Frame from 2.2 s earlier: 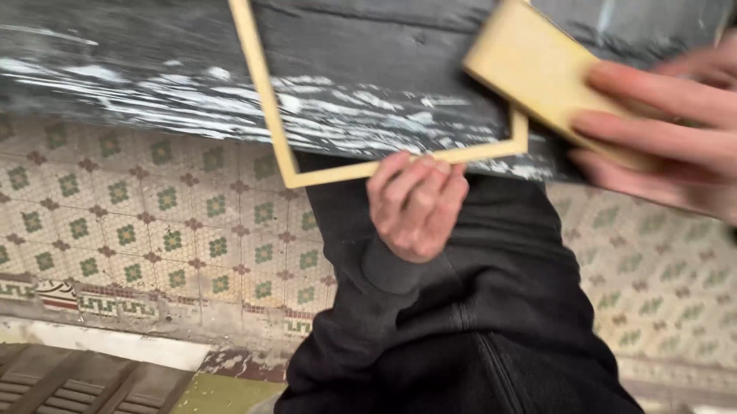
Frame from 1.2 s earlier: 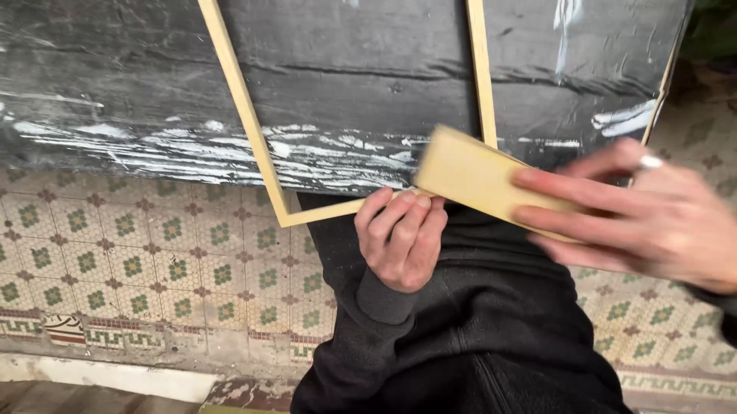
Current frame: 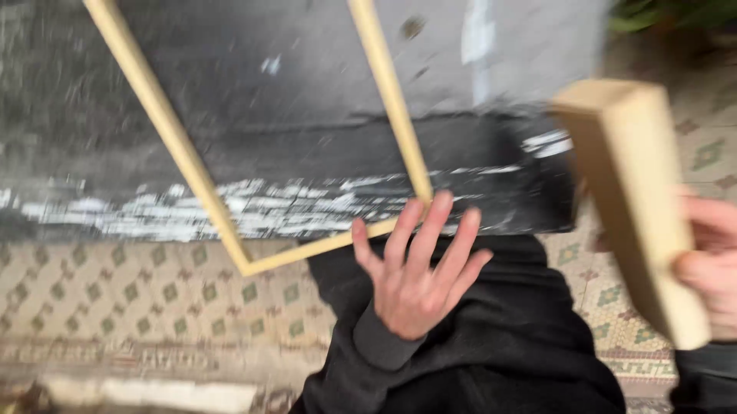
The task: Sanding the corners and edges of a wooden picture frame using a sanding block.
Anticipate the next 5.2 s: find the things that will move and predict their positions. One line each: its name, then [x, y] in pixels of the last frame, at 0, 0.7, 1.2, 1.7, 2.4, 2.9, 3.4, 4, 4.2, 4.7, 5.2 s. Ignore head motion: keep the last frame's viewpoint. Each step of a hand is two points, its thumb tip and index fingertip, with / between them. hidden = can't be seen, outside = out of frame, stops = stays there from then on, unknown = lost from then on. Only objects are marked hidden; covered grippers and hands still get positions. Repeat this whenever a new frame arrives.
light wooden picture frame: [271, 103] [284, 135] [284, 135] [303, 168] [298, 116] [280, 117] [268, 142] [265, 144] [266, 154] [264, 152] [276, 150]
wooden sanding block with yellow sandpaper: hidden [539, 229] [589, 242] [586, 221] [736, 196] [598, 197] [530, 203] [528, 198] [487, 194] [502, 150] [560, 160]
left hand: [484, 246]/[471, 213] [540, 262]/[516, 196] [547, 310]/[517, 260] [484, 232]/[462, 189] [393, 202]/[384, 148] [385, 209]/[378, 175] [409, 191]/[398, 190] [412, 195]/[402, 194] [417, 194]/[404, 195] [418, 197]/[409, 197] [422, 202]/[415, 199]

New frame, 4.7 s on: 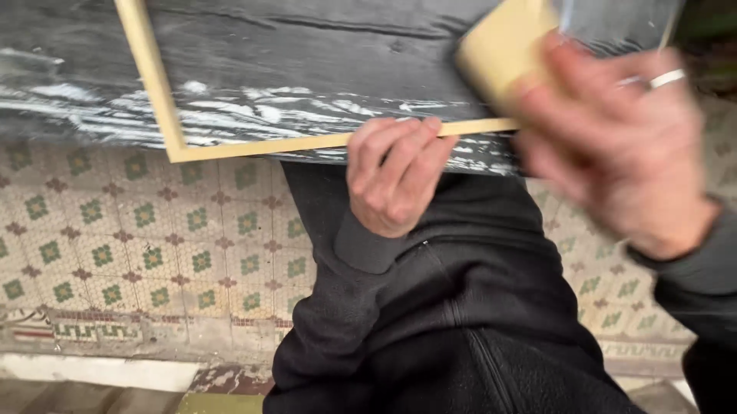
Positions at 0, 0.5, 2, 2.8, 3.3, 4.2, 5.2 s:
light wooden picture frame: [334, 40] [348, 39] [337, 56] [336, 49] [335, 37] [340, 36] [348, 28]
wooden sanding block with yellow sandpaper: [550, 98] [607, 111] [545, 116] [588, 118] [582, 147] [585, 136] [547, 106]
left hand: [453, 145]/[450, 140] [456, 151]/[453, 144] [454, 162]/[454, 155] [449, 160]/[446, 153] [446, 151]/[441, 146] [450, 155]/[446, 151] [451, 156]/[449, 152]
right hand: [553, 149]/[553, 102] [563, 172]/[554, 119] [527, 182]/[514, 141] [534, 149]/[531, 98] [545, 187]/[535, 142] [543, 183]/[537, 131] [556, 156]/[542, 107]

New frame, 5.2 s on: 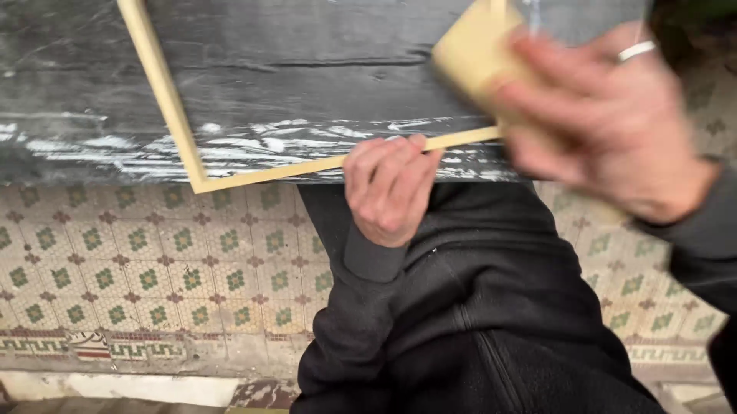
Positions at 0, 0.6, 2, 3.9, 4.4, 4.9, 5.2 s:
light wooden picture frame: [322, 60] [323, 53] [346, 49] [346, 60] [336, 43] [317, 13] [280, 16]
wooden sanding block with yellow sandpaper: [530, 103] [529, 93] [577, 136] [611, 85] [662, 134] [708, 178] [667, 201]
left hand: [442, 159]/[437, 155] [439, 154]/[432, 153] [445, 156]/[435, 156] [426, 151]/[430, 134] [433, 159]/[439, 137] [445, 148]/[450, 115] [492, 151]/[462, 93]
right hand: [545, 150]/[523, 106] [548, 143]/[522, 100] [546, 178]/[520, 135] [592, 103]/[588, 27] unknown

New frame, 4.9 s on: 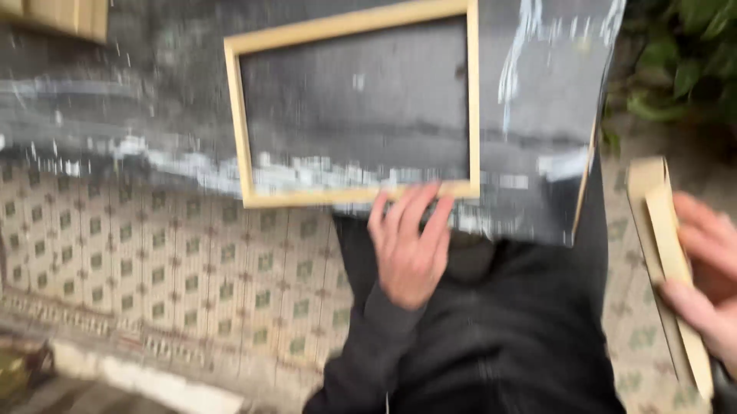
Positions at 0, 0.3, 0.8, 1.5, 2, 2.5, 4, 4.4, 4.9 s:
light wooden picture frame: [355, 106] [328, 108] [339, 131] [376, 123] [385, 133] [387, 136] [374, 127] [383, 131] [379, 121]
wooden sanding block with yellow sandpaper: [670, 276] [628, 290] [664, 318] [546, 216] [502, 221] [482, 201] [495, 225] [509, 192] [514, 224]
left hand: [442, 213]/[445, 189] [479, 222]/[454, 175] [453, 198]/[445, 164] [429, 222]/[438, 203] [434, 213]/[431, 205] [433, 219]/[431, 212] [426, 215]/[422, 211] stops
right hand: [652, 282]/[670, 230] [624, 301]/[639, 248] [657, 309]/[686, 254] [535, 240]/[533, 198] [502, 239]/[490, 203] [493, 238]/[478, 201] [494, 238]/[480, 204] [495, 223]/[474, 192] [499, 235]/[479, 202]

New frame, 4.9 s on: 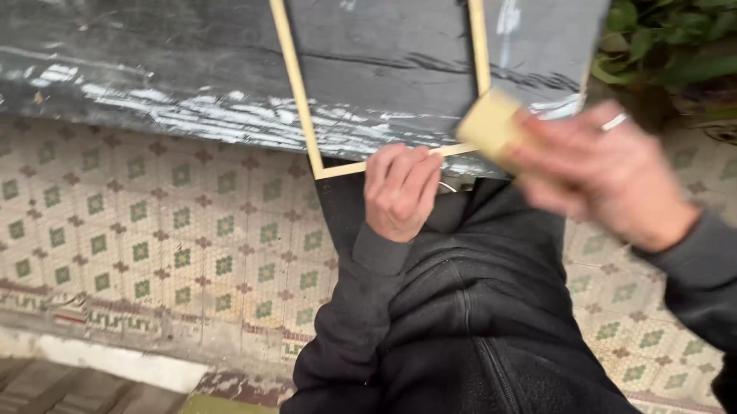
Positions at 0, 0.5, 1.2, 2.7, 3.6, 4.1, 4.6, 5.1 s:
light wooden picture frame: [386, 48] [376, 50] [395, 61] [385, 45] [382, 47] [387, 48] [381, 37] [377, 41]
wooden sanding block with yellow sandpaper: [536, 159] [498, 162] [554, 141] [531, 113] [512, 119] [549, 129] [535, 162] [507, 160]
right hand: [516, 174]/[500, 135] [515, 175]/[500, 138] [525, 174]/[510, 136] [518, 167]/[498, 124] [509, 167]/[493, 130] [525, 168]/[509, 126] [529, 179]/[511, 140] [520, 185]/[507, 150]

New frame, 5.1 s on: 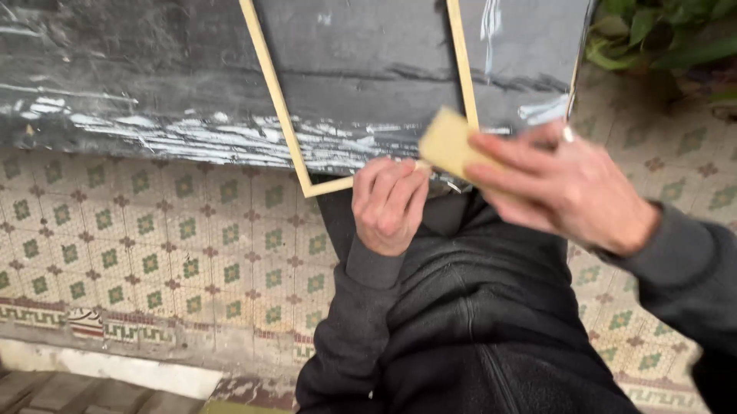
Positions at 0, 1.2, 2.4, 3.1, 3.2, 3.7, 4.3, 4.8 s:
light wooden picture frame: [357, 60] [350, 71] [368, 52] [358, 74] [366, 76] [365, 75] [367, 73] [362, 65]
wooden sanding block with yellow sandpaper: [497, 173] [655, 227] [623, 177] [544, 161] [535, 131] [556, 147] [554, 139] [540, 164]
left hand: [427, 175]/[424, 171] [469, 207]/[466, 176] [411, 160]/[418, 129] [440, 160]/[446, 145] stops
right hand: [513, 197]/[496, 163] [637, 253]/[632, 222] [636, 174]/[636, 112] [530, 195]/[520, 150] [523, 176]/[521, 132] [529, 187]/[521, 146] [535, 178]/[527, 139] [526, 195]/[520, 156]

